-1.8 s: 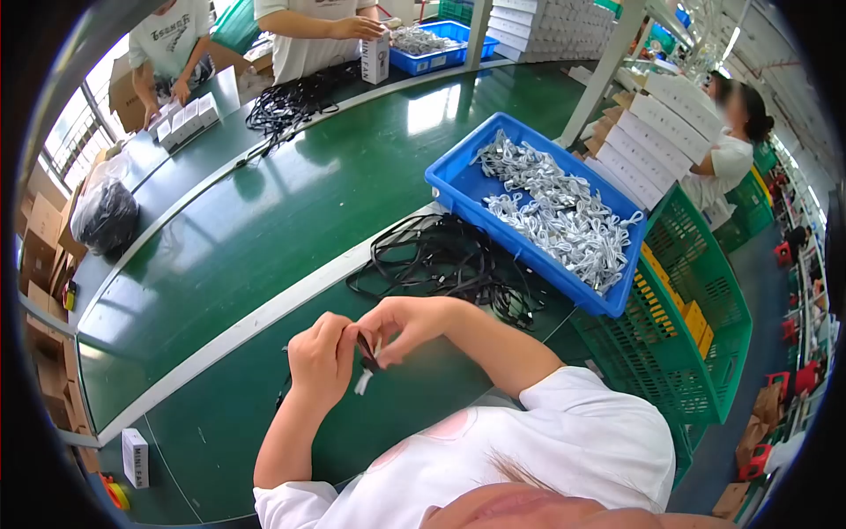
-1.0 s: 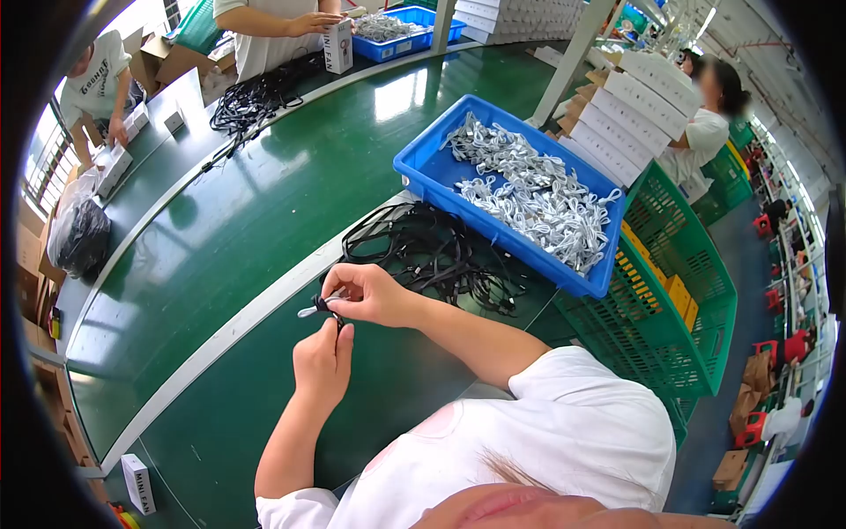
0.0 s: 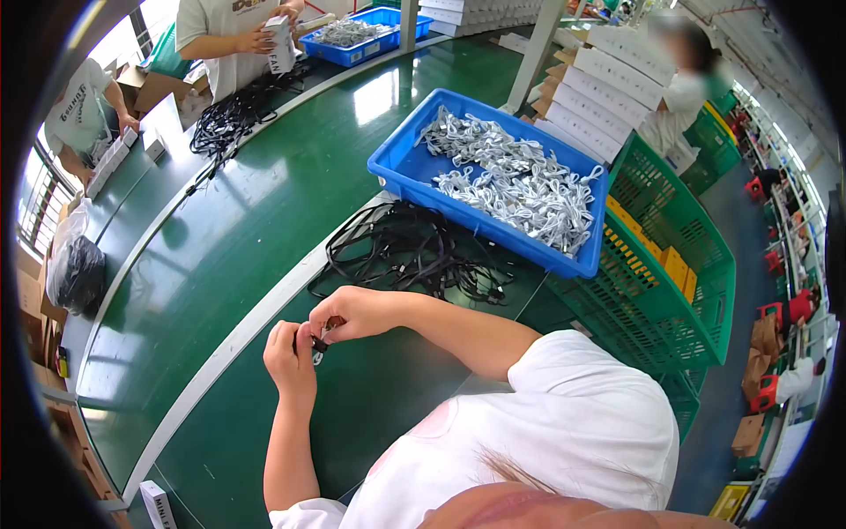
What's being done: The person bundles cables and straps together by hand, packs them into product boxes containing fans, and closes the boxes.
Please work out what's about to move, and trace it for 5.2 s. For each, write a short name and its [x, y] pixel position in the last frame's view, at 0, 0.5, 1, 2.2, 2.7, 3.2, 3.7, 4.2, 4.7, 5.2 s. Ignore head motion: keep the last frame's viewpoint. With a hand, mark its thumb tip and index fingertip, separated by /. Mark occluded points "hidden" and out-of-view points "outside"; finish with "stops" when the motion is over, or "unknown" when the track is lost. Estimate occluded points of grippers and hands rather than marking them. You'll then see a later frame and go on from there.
white cable bundle wrapped with black strap: [319, 345] [298, 317] [303, 301] [302, 314] [303, 315] [305, 313] [307, 310] [311, 285] [304, 296] [305, 311]
left hand: [306, 324]/[304, 336] [295, 315]/[313, 325] [281, 318]/[287, 310] [291, 315]/[303, 313] [290, 316]/[303, 316] [290, 315]/[307, 318] [303, 318]/[310, 322] [315, 324]/[310, 315] [308, 325]/[304, 311] [300, 323]/[296, 309]
right hand: [331, 341]/[328, 339] [310, 317]/[306, 311] [315, 300]/[312, 295] [317, 316]/[311, 311] [316, 317]/[309, 310] [317, 316]/[309, 307] [316, 310]/[309, 303] [324, 289]/[319, 281] [318, 300]/[310, 292] [314, 312]/[307, 303]

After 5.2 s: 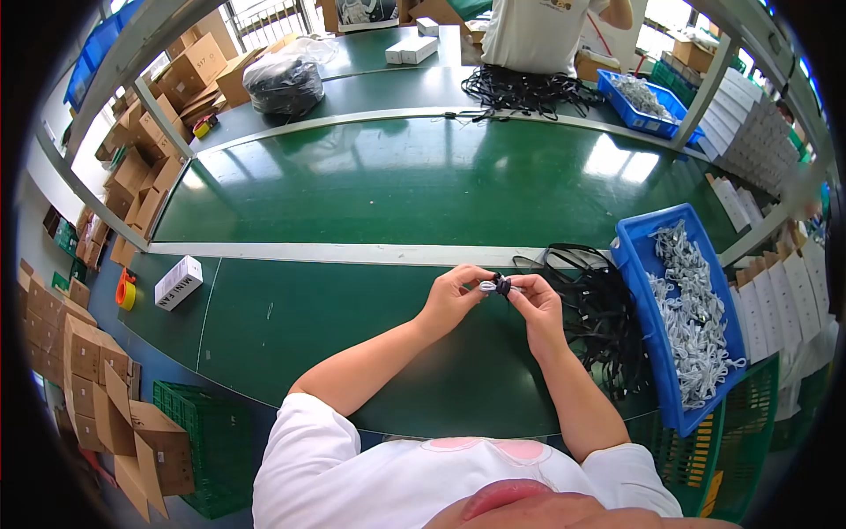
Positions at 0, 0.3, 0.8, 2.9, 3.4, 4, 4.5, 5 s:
left hand: [486, 290]/[492, 278] [492, 293]/[493, 287] [497, 298]/[497, 291] [495, 299]/[504, 291] [498, 298]/[505, 293] [501, 309]/[495, 307] stops

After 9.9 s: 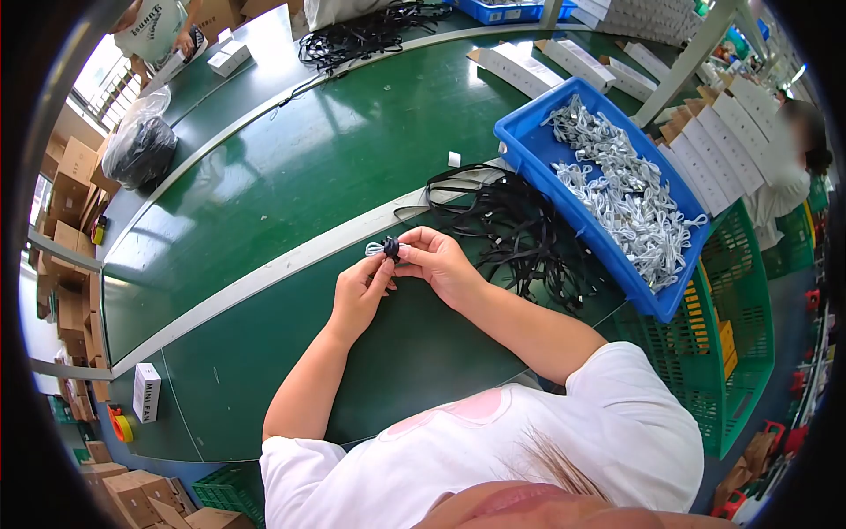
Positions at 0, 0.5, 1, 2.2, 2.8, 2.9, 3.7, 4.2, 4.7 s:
white cable bundle wrapped with black strap: [389, 247] [383, 252] [378, 260] [599, 78] [533, 84] [518, 87] [331, 144] [393, 250] [318, 275]
white S17 mini fan box: [518, 70] [518, 70] [518, 70] [518, 70] [518, 70] [518, 70] [195, 260] [270, 349] [263, 383]
white S17 mini fan box: [578, 65] [578, 65] [578, 65] [578, 65] [522, 70] [498, 66] [294, 178] [375, 239] [333, 277]
left hand: [390, 265]/[394, 262] [391, 265]/[393, 252] [386, 267]/[385, 251] [414, 295]/[419, 256] [393, 195]/[389, 164] [398, 145]/[383, 122] [306, 248]/[233, 229] [338, 321]/[278, 305] [266, 264]/[256, 235]
right hand: [401, 251]/[398, 244] [398, 256]/[395, 248] [395, 265]/[393, 260] [604, 82]/[600, 77] [541, 56]/[542, 59] [511, 57]/[511, 58] [344, 154]/[343, 139] [401, 256]/[400, 243] [342, 277]/[322, 243]

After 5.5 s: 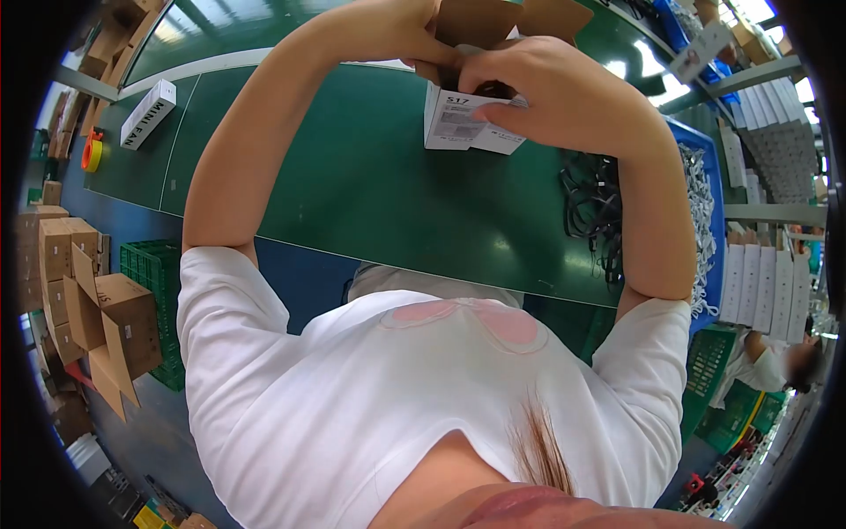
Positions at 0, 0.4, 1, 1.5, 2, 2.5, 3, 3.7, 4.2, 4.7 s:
white S17 mini fan box: [456, 106] [444, 118] [444, 119] [438, 118] [217, 105] [180, 113] stops
black lanyard strap: hidden hidden hidden hidden hidden [604, 109] [751, 165] [732, 177] [617, 198] [619, 185]
left hand: [461, 63]/[459, 61] [423, 54]/[430, 40] [434, 120]/[454, 94] [447, 152]/[436, 80] [216, 112]/[203, 81] [316, 86]/[331, 60] [479, 49]/[503, 15] [712, 165]/[690, 180] [630, 186]/[601, 171] [599, 186]/[624, 177]
right hand: [490, 88]/[476, 75] [504, 131]/[513, 101] [472, 146]/[490, 100] [460, 146]/[458, 133] [641, 115]/[639, 103] [624, 115]/[619, 110] unknown

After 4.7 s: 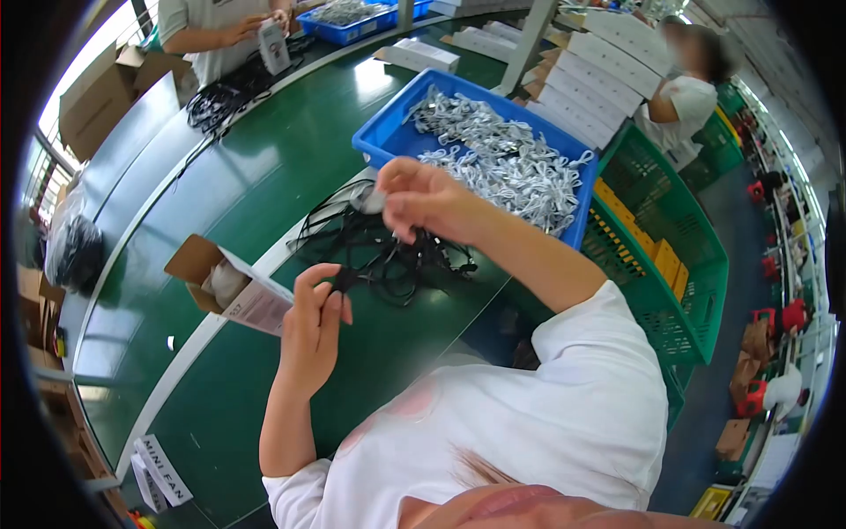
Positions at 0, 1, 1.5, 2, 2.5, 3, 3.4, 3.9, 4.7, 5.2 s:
white S17 mini fan box: [249, 295] [249, 295] [249, 295] [261, 293] [269, 299] [267, 307] [269, 303] [269, 297] [266, 287] [268, 286]
black lanyard strap: [344, 279] [325, 293] [322, 326] [216, 264] [239, 312] [250, 322] [244, 301] hidden hidden hidden
coiled white cable: [374, 201] [321, 290] [312, 344] [205, 275] hidden hidden hidden hidden hidden hidden
left hand: [334, 300]/[337, 272] [345, 318]/[339, 318] [312, 314]/[321, 306] [201, 268]/[185, 248] [225, 307]/[214, 311] [230, 307]/[221, 315] [232, 309]/[224, 315] [220, 305]/[215, 290] [264, 318]/[250, 314] [264, 322]/[257, 321]
right hand: [394, 205]/[384, 187] [348, 284]/[345, 285] [339, 323]/[334, 318] [235, 270]/[222, 249] [263, 292]/[242, 299] [257, 317]/[242, 322] [246, 302]/[241, 304] [239, 298]/[243, 293] [280, 309]/[242, 287] [281, 310]/[244, 296]

